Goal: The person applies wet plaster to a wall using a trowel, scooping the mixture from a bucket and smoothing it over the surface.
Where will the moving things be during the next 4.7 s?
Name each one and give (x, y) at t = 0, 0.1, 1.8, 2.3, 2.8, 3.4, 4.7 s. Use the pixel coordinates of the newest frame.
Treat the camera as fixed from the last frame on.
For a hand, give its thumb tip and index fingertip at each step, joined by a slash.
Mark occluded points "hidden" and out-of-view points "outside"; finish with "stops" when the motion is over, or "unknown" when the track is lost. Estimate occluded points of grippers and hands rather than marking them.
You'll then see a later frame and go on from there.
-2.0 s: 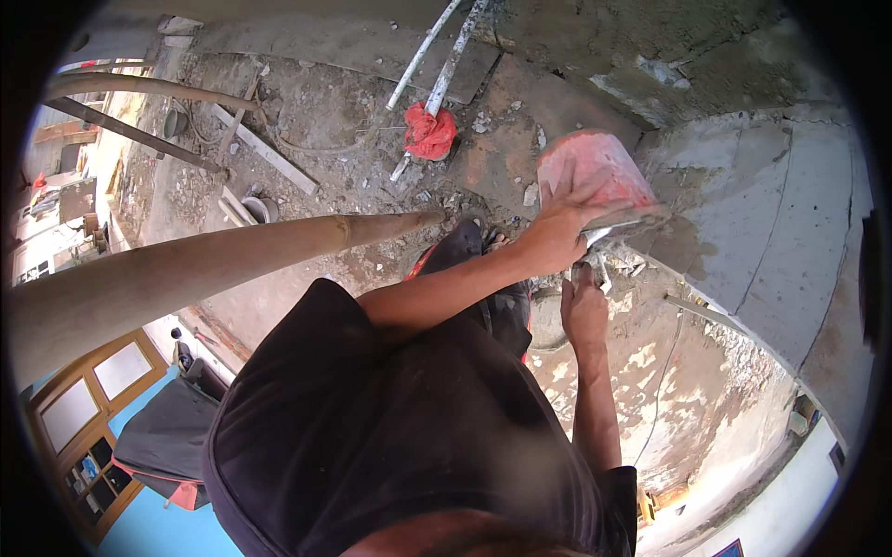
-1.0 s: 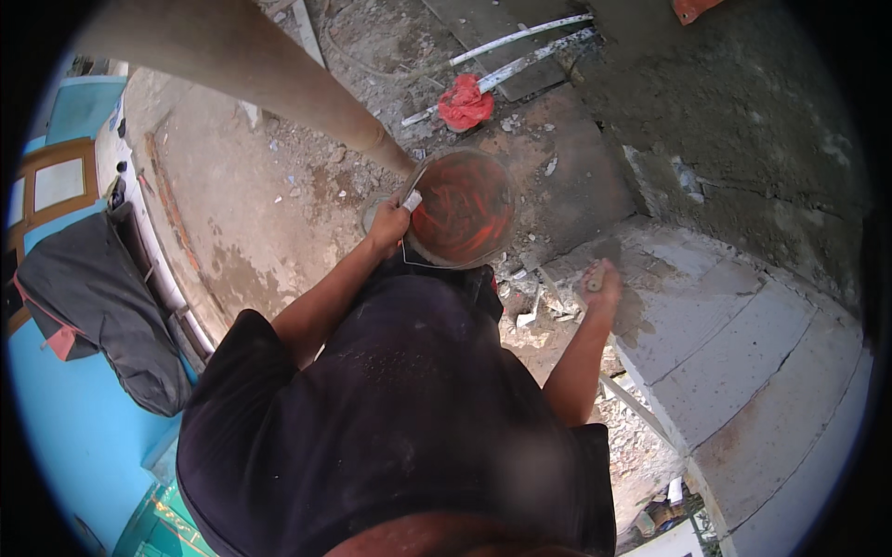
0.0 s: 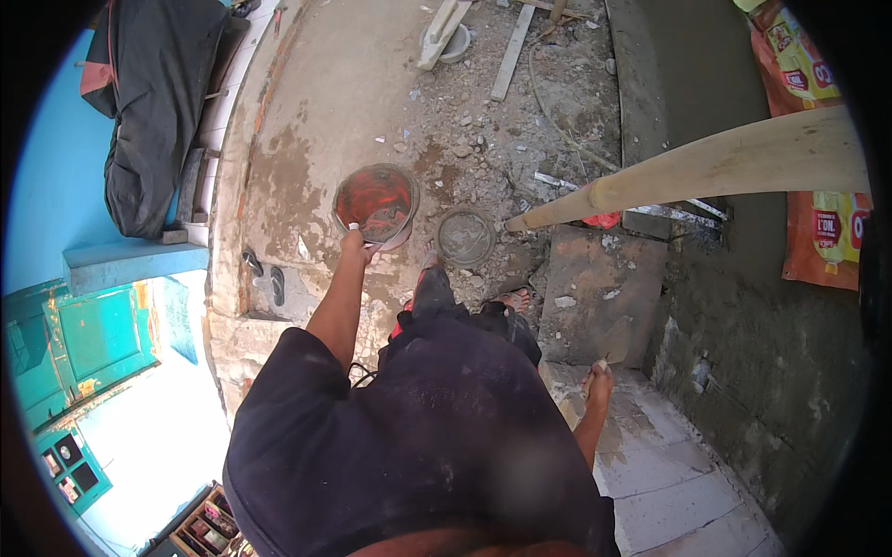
red plastic bucket: (376, 206) (377, 188) (478, 70) stops
pointed trowel with wooden handle: (605, 356) (586, 364) (675, 238) (688, 241) (685, 226) (673, 254) (651, 223)
left hand: (357, 219)/(363, 223) (354, 194)/(360, 200) unknown
right hand: (594, 365)/(591, 367) (573, 376)/(570, 377) (673, 261)/(678, 253) (675, 249)/(680, 247) (674, 235)/(677, 237) (662, 259)/(665, 262) (668, 237)/(668, 237)

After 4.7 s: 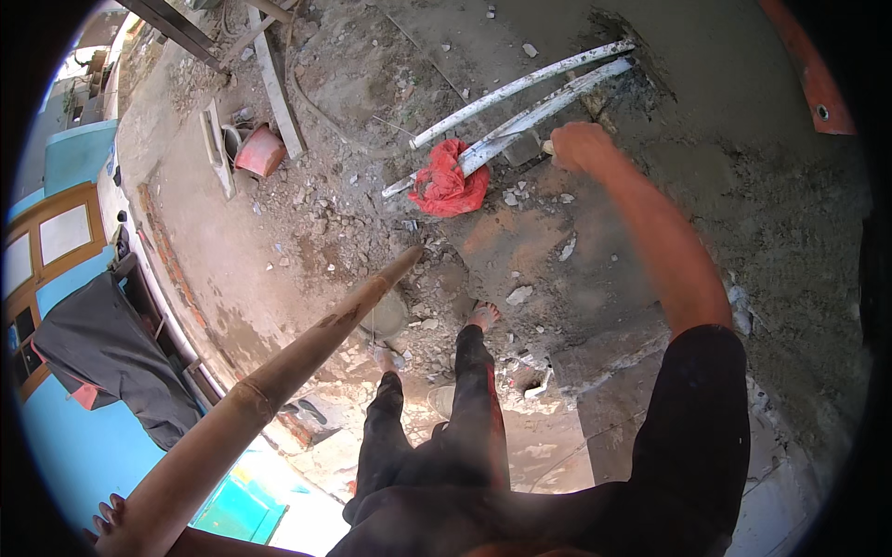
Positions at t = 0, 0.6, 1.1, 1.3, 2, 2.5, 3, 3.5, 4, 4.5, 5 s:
pointed trowel with wooden handle: (531, 149) (500, 152) (609, 111) (566, 237) (395, 480) (400, 450) (409, 452) (442, 441) (467, 449) (466, 442) (538, 318)
gray mortar-coated bucket: (383, 312) (383, 312) (383, 312) (383, 312) (383, 312) (383, 312) (394, 311) (437, 337) (573, 329) (589, 333) (589, 333)
left hand: (170, 539)/(116, 492) (191, 527)/(107, 494) (168, 523)/(99, 466) unknown
right hand: (570, 147)/(573, 144) (547, 181)/(560, 168) (609, 159)/(626, 157) (553, 265)/(566, 258) (378, 472)/(375, 479) (369, 445)/(366, 449) (382, 449)/(379, 450) (415, 445)/(415, 447) (446, 452)/(443, 456) (444, 441)/(438, 446) (511, 346)/(501, 337)

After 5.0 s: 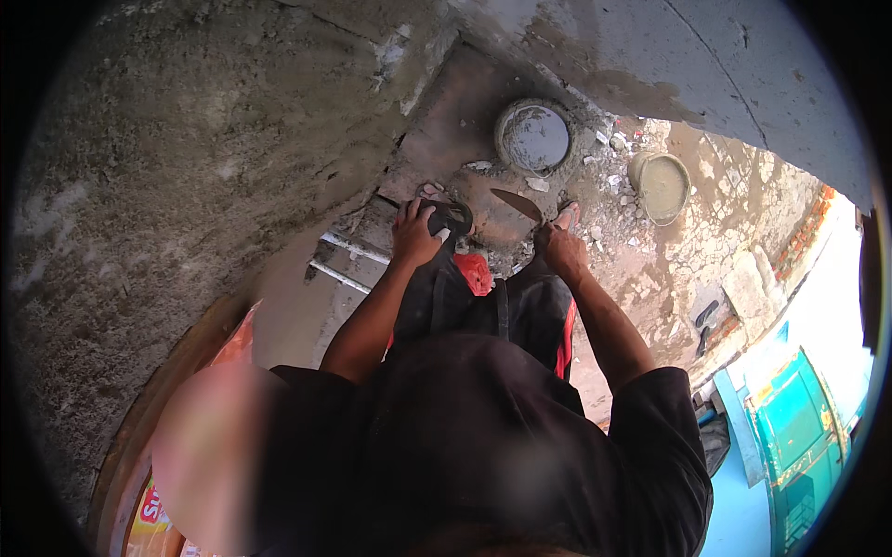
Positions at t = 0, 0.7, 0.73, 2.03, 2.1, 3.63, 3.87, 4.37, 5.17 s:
pointed trowel with wooden handle: (528, 212) (580, 142) (577, 140) (556, 132) (557, 135) (548, 142) (589, 139) (568, 155) (539, 141)
left hand: (446, 233)/(432, 209) (431, 222)/(420, 206) (431, 221)/(421, 205) (507, 245)/(507, 242) (509, 244)/(507, 239) (508, 243)/(506, 239) (511, 244)/(511, 238) (499, 125)/(495, 127) (494, 137)/(491, 136)
right hand: (554, 234)/(554, 236) (589, 165)/(590, 164) (583, 165)/(583, 165) (561, 147)/(559, 150) (561, 150)/(562, 148) (541, 166)/(548, 170) (584, 159)/(590, 158) (575, 161)/(580, 162) (552, 159)/(539, 162)

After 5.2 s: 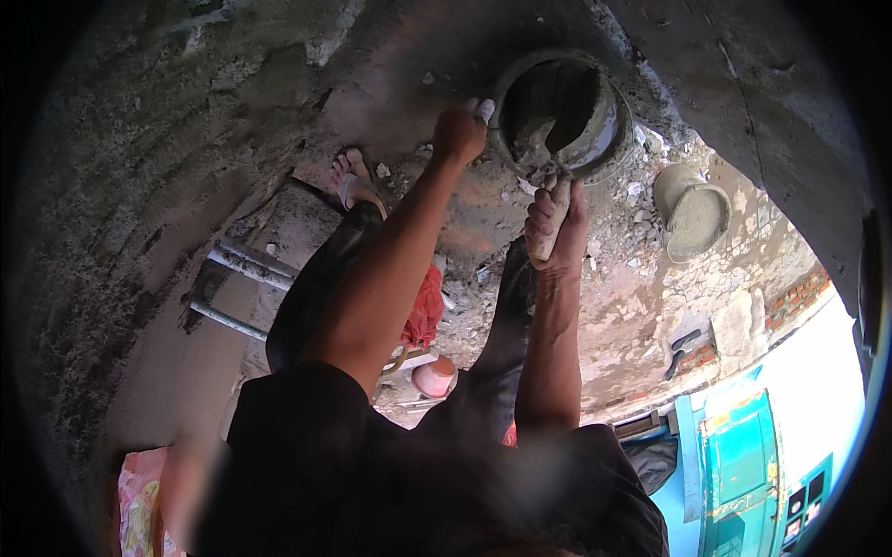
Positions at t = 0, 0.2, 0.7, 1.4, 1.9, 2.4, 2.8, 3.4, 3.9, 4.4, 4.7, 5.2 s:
pointed trowel with wooden handle: (564, 145) (583, 173) (580, 132) (569, 129) (588, 183) (637, 161) (556, 161) (592, 188) (334, 94) (601, 148) (560, 168) (628, 234)
left hand: (486, 113)/(481, 109) (486, 176)/(465, 155) (497, 304)/(490, 277) (484, 305)/(482, 291) (508, 309)/(492, 283) (491, 310)/(485, 289) (477, 312)/(479, 294) (473, 317)/(473, 304) (409, 338)/(408, 319) (331, 356)/(330, 340) stops
right hand: (579, 182)/(556, 183) (591, 195)/(588, 203) (589, 170)/(592, 166) (578, 159)/(558, 160) (610, 196)/(618, 211) (617, 199)/(623, 198) (538, 185)/(539, 194) (560, 213)/(558, 222) (345, 162)/(359, 154) (587, 170)/(589, 172) (531, 199)/(528, 206) (552, 224)/(545, 234)

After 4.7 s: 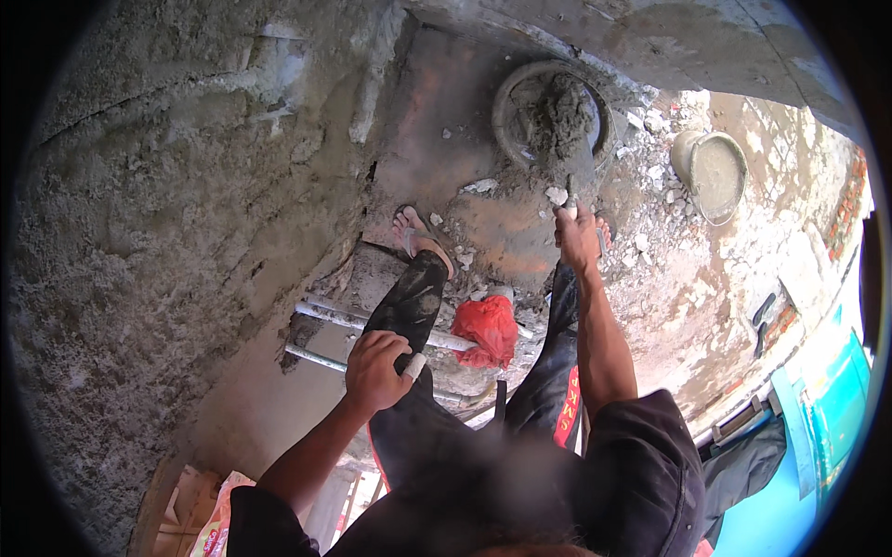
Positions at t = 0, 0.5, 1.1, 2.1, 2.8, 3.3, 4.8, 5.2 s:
pointed trowel with wooden handle: (571, 170) (637, 196) (595, 149) (568, 168) (436, 66) (381, 184) (336, 190) (469, 190)
right hand: (557, 203)/(558, 211) (574, 212)/(571, 223) (585, 195)/(598, 193) (502, 178)/(510, 186) (416, 107)/(423, 99) (373, 230)/(376, 227) (317, 228)/(326, 227) (507, 231)/(515, 220)

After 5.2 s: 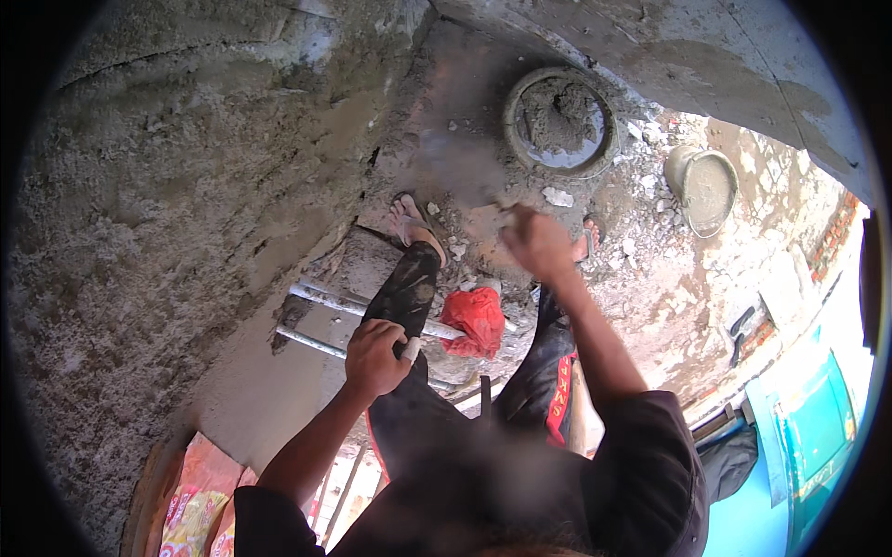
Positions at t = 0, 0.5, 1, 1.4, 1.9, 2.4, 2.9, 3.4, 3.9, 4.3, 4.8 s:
pointed trowel with wooden handle: (477, 184) (606, 138) (560, 156) (590, 159) (355, 144) (611, 133) (562, 143) (604, 168) (397, 97) (616, 148) (562, 142)
left hand: (410, 347)/(403, 339) (406, 348)/(403, 336) (412, 344)/(404, 337) (416, 338)/(409, 332) (408, 339)/(400, 333) (410, 339)/(403, 330) (407, 341)/(406, 329) (406, 332)/(406, 321) (397, 337)/(395, 325) (413, 333)/(402, 328) (407, 340)/(405, 326)
right hand: (511, 226)/(518, 216) (624, 174)/(625, 168) (544, 186)/(547, 193) (563, 195)/(565, 202) (394, 183)/(406, 175) (615, 160)/(616, 164) (545, 157)/(548, 164) (569, 191)/(568, 196) (405, 147)/(416, 145) (605, 175)/(614, 181) (538, 166)/(540, 174)

